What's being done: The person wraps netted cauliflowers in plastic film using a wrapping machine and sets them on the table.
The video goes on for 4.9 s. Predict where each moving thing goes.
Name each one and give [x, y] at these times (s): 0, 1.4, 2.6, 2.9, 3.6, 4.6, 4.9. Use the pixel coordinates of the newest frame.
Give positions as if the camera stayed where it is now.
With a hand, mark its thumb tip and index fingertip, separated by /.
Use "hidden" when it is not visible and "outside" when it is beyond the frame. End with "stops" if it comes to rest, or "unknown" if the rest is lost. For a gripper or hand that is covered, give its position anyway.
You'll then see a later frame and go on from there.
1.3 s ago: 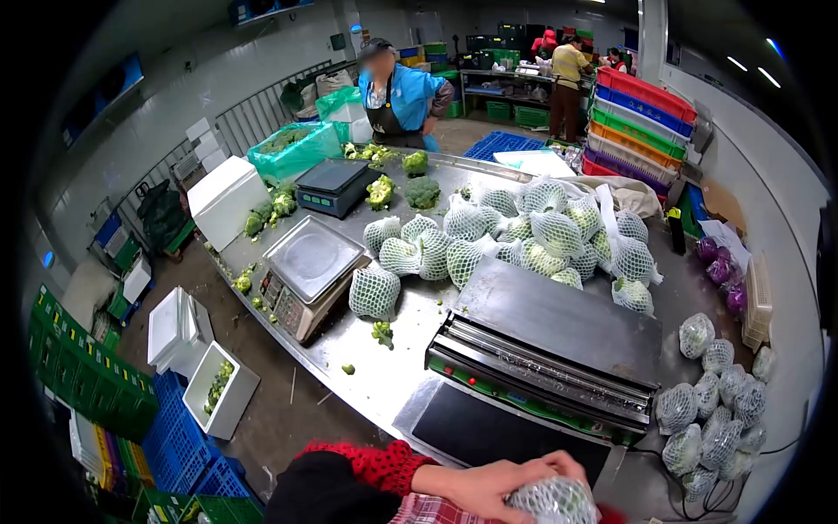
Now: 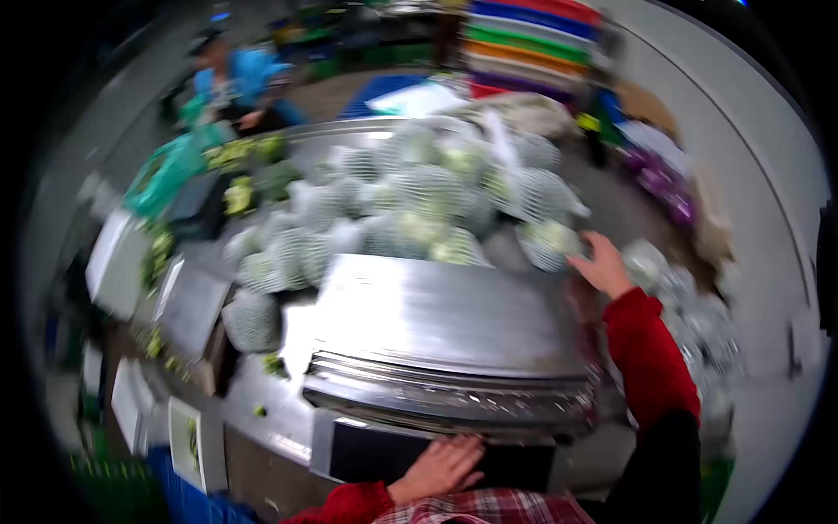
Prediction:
netted cauliflower: [538, 196] [439, 320] [439, 302] stops
left hand: [480, 473]/[480, 448] [482, 494]/[481, 455] unknown
right hand: [574, 262]/[587, 237] [502, 387]/[489, 375] [559, 434]/[571, 449] [557, 436]/[569, 447] [557, 435]/[569, 446] [556, 438]/[566, 446] [555, 442]/[565, 447]

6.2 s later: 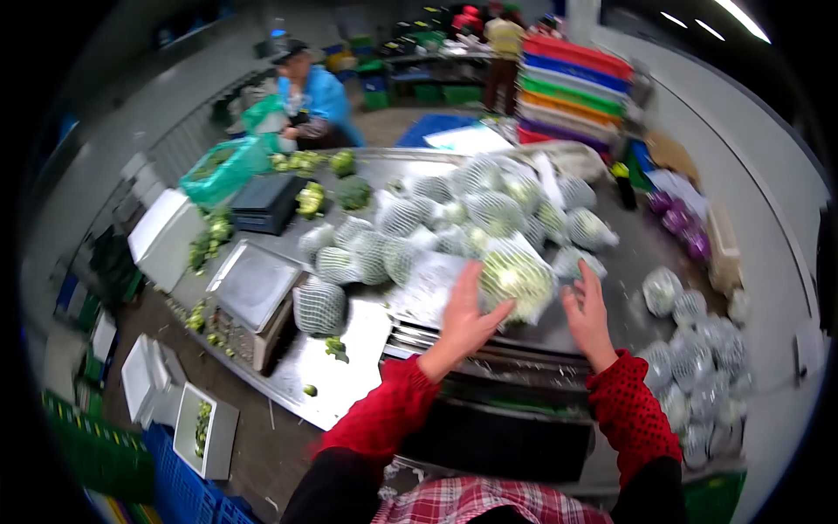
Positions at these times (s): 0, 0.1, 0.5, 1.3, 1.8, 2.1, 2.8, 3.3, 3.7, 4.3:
netted cauliflower: [516, 279] [515, 282] [539, 305] [533, 304] [533, 292] [517, 295] [532, 316] stops
clear plastic wrapping film: [504, 368] [504, 368] [504, 368] [504, 368] [504, 368] [504, 368] [504, 368] [525, 373] [529, 398] [538, 325]
left hand: [508, 305]/[481, 271] [512, 282]/[486, 260] [537, 329]/[511, 289] [509, 290]/[507, 296] [547, 325]/[538, 323] [540, 344]/[526, 319] [508, 305]/[505, 299] [464, 353]/[436, 358] [442, 387]/[435, 403] [500, 319]/[517, 290]
right hand: [563, 296]/[577, 268] [542, 277]/[551, 256] [558, 306]/[569, 288] [541, 340]/[553, 304] [543, 330]/[562, 300] [536, 328]/[542, 297] [550, 329]/[566, 305] [601, 380]/[619, 388] [622, 404]/[621, 425] [575, 305]/[570, 290]

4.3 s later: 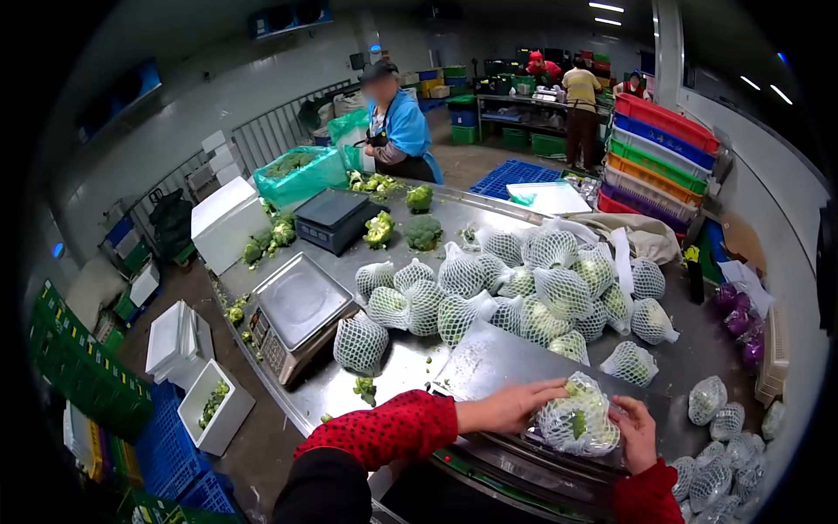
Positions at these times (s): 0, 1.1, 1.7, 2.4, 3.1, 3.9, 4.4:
netted cauliflower: [576, 417] outside outside outside [693, 480] [771, 408] [771, 408]
netted cauliflower: [630, 363] [630, 363] [630, 363] [630, 363] [630, 363] [643, 351] [574, 417]
clear plastic wrapping film: [574, 426] outside [537, 464] [537, 464] [537, 464] hidden hidden
left hand: [537, 418]/[563, 392] [426, 523]/outside outside outside outside/[566, 515] [649, 339]/[627, 328] [611, 378]/[606, 359]
right hand: [617, 418]/[617, 401] outside outside outside [764, 423]/[776, 410] [652, 352]/[655, 344] [606, 434]/[608, 397]

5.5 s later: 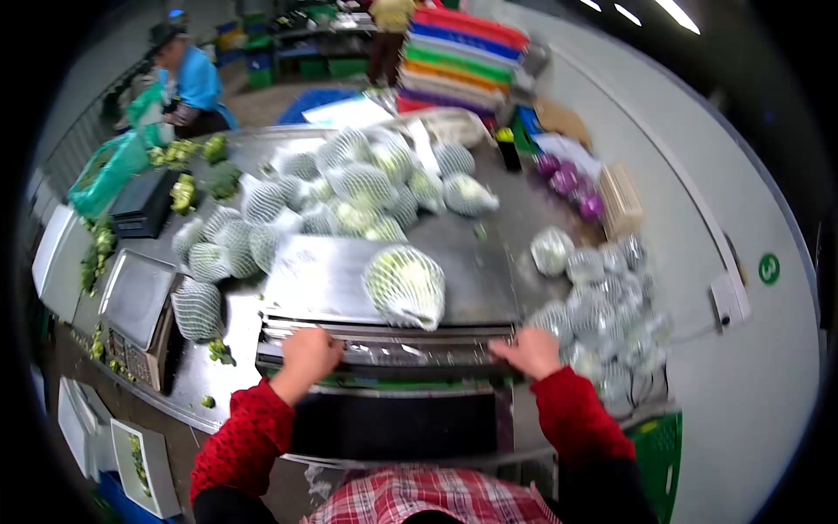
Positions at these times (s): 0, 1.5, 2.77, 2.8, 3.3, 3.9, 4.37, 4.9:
netted cauliflower: [405, 286] [413, 412] [476, 517] [481, 513] [553, 402] stops
netted cauliflower: [467, 195] [467, 195] [467, 195] [467, 195] [467, 195] [462, 193] [418, 247] [406, 280]
clear plastic wrapping film: [416, 352] [423, 406] [417, 357] stops
left hand: [339, 345]/[327, 352] [381, 446]/[378, 398] outside/[516, 492] outside/[515, 481] [473, 440]/[470, 421] [428, 350]/[425, 340] [411, 245]/[385, 230] [337, 339]/[310, 349]
right hand: [492, 343]/[515, 349] [464, 425]/[448, 409] [484, 462]/[458, 457] [499, 465]/[470, 458] [564, 395]/[579, 389] [465, 213]/[466, 183] [431, 277]/[434, 237] [494, 344]/[509, 349]

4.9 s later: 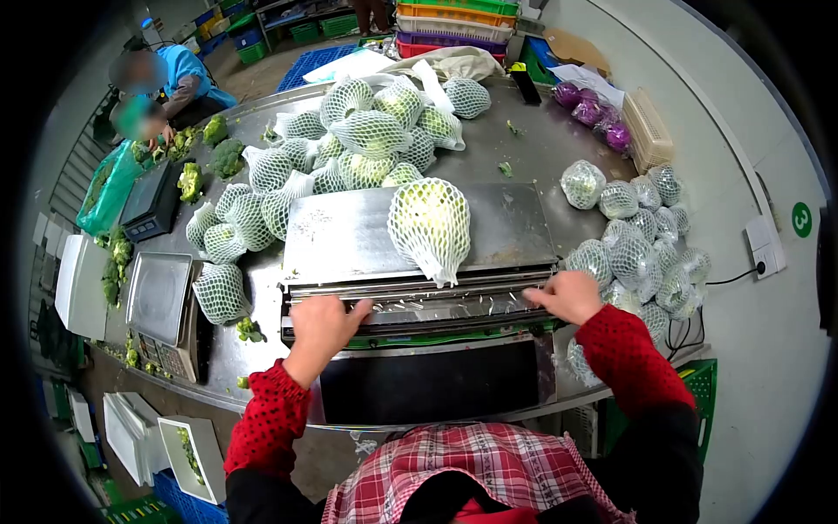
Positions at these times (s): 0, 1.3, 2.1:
netted cauliflower: [429, 228] [436, 370] [445, 436]
clear plastic wrapping film: [445, 309] [445, 359] [435, 299]
left hand: [362, 301]/[335, 316] [425, 407]/[417, 364] [425, 443]/[418, 443]
right hand: [531, 290]/[547, 295] [502, 357]/[485, 347] [456, 431]/[455, 427]

